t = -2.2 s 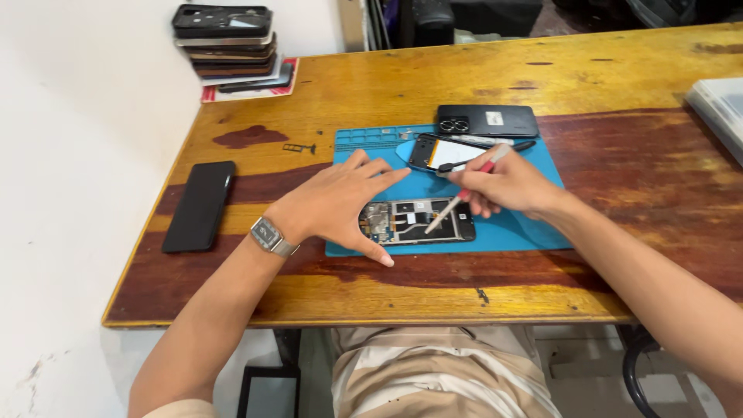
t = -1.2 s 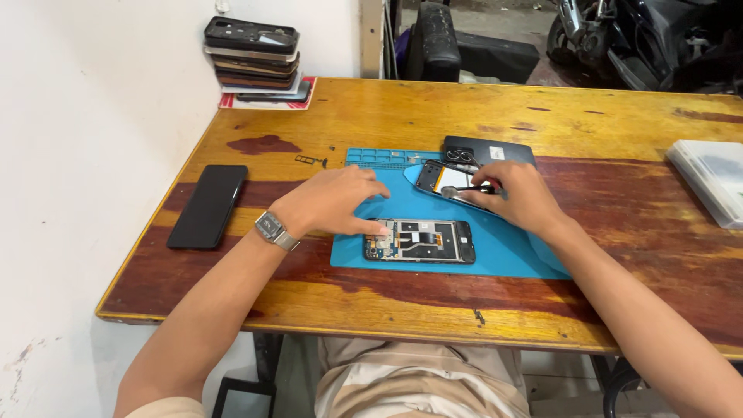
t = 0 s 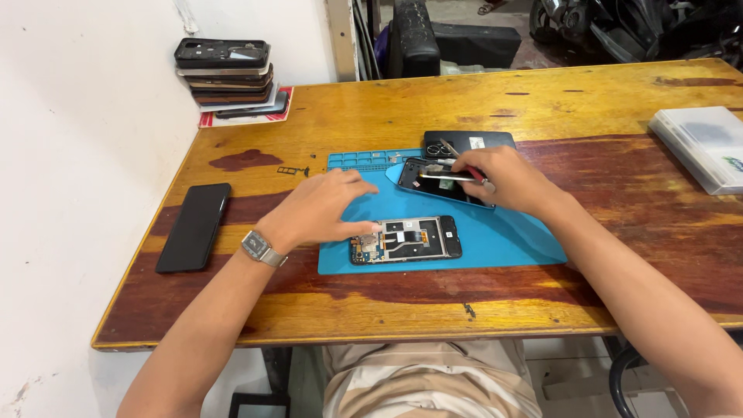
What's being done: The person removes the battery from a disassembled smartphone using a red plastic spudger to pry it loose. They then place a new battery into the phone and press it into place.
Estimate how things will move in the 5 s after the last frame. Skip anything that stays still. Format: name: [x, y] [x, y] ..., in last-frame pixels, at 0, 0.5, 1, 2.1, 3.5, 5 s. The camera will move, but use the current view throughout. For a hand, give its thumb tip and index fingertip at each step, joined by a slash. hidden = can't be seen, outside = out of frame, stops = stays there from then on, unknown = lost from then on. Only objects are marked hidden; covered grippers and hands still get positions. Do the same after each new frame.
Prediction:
red-handled pry tool: [469, 168] [451, 172] [475, 154] [425, 189] [421, 203] [449, 178]
white phone battery with yellow edges: [446, 176] [414, 191] [409, 193] [418, 223] [415, 233] [413, 237]
black phone housing with blue rim: [448, 185] [448, 185] [479, 188] stops
left hand: [378, 230]/[372, 191] [399, 199]/[390, 188] [391, 192]/[379, 196] [399, 220]/[388, 206] [379, 259]/[386, 216] [373, 263]/[378, 221]
right hand: [461, 187]/[456, 166] [439, 191]/[436, 177] [459, 177]/[459, 154] [419, 223]/[409, 195] [423, 238]/[409, 209] [441, 199]/[443, 184]

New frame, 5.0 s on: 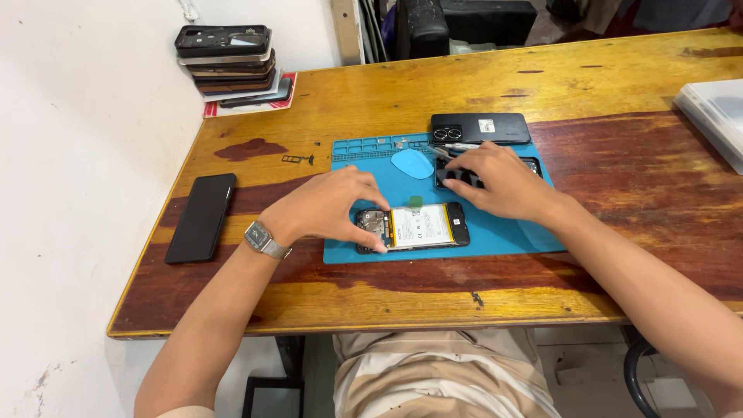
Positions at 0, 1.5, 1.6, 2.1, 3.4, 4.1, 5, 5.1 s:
right hand: [447, 187]/[449, 173] [410, 257]/[389, 218] [410, 257]/[390, 218] [408, 255]/[392, 217] [405, 252]/[392, 217] [395, 228]/[390, 222] [404, 234]/[387, 228] [399, 234]/[389, 227]

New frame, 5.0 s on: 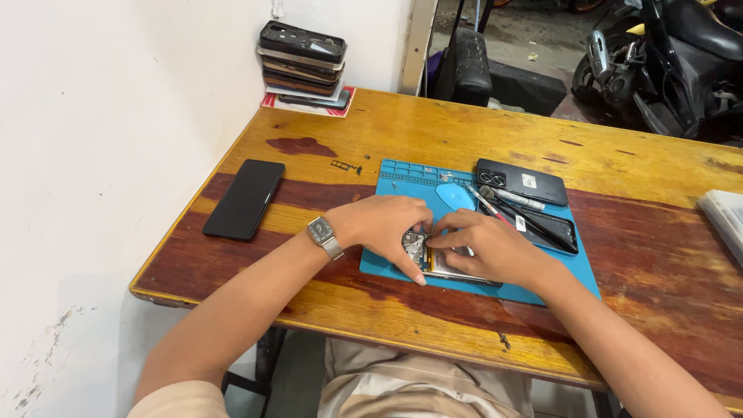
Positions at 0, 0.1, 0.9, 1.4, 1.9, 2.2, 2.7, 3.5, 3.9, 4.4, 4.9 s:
white phone battery with yellow edges: [456, 261] [456, 261] [456, 261] [456, 261] [456, 261] [456, 261] [456, 261] [440, 230] stops
opened smartphone with exposed circuit board: [449, 259] [449, 259] [449, 259] [449, 259] [449, 259] [449, 259] [457, 258] [443, 216] stops
left hand: [415, 286]/[418, 234] [414, 285]/[417, 234] [419, 286]/[421, 234] [419, 286]/[423, 235] [419, 285]/[421, 231] [420, 284]/[424, 232] [424, 277]/[433, 230] [445, 191]/[452, 196] [451, 196]/[455, 196] stops
right hand: [447, 259]/[431, 249] [442, 257]/[433, 248] [443, 261]/[436, 251] [451, 256]/[435, 245] [443, 266]/[438, 251] [445, 260]/[433, 248] [449, 292]/[447, 232] [466, 202]/[461, 209] [472, 201]/[472, 212] [465, 212]/[474, 186] [472, 213]/[483, 181]

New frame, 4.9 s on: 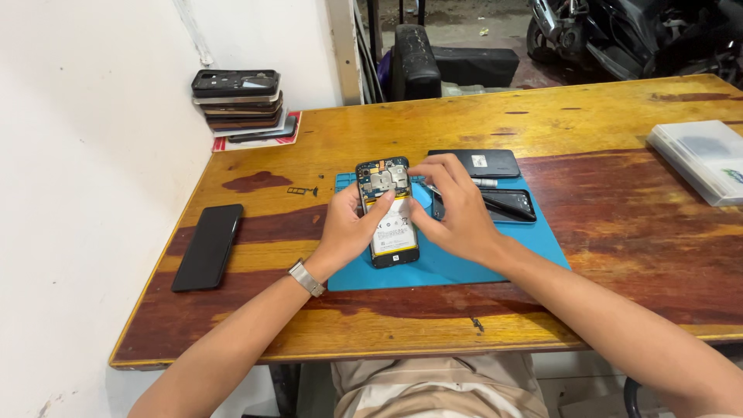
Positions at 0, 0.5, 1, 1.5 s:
right hand: [409, 205]/[410, 173] [388, 246]/[386, 217] unknown

